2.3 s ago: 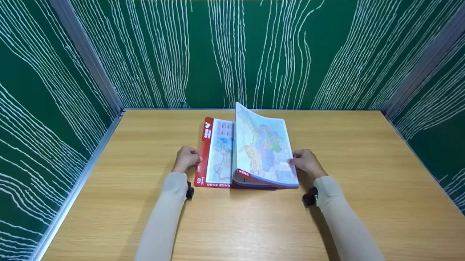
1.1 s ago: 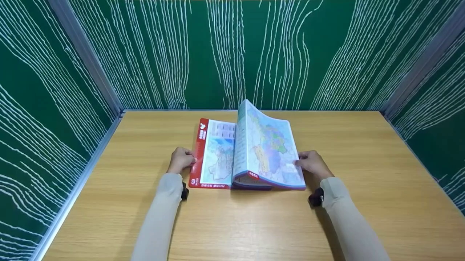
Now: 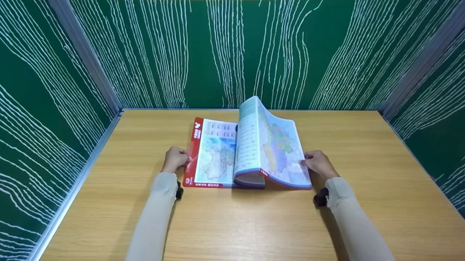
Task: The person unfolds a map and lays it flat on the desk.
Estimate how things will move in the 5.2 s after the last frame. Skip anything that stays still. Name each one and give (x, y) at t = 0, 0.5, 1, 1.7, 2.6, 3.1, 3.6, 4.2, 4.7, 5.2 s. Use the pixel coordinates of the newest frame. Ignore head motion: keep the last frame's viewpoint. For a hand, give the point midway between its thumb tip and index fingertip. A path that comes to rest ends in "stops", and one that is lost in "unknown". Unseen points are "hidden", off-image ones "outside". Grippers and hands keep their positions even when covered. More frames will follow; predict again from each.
left hand: (198, 155) (192, 156) (187, 156) (182, 155) (177, 156) (176, 156) stops
right hand: (310, 157) (311, 157) (311, 157) (316, 157) (323, 157) (326, 157) (328, 156) (330, 157) (333, 156) (336, 157)

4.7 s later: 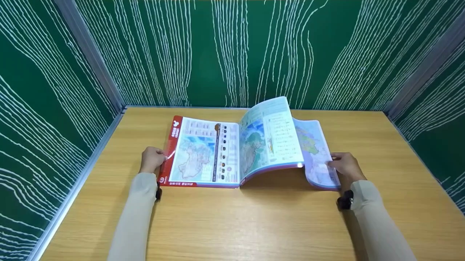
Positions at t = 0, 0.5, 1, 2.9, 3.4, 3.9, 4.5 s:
left hand: (175, 155) (175, 154) (173, 154) (166, 153) (163, 153) stops
right hand: (336, 157) (339, 158) (341, 157) (354, 159) (357, 159) (359, 158) (363, 159)

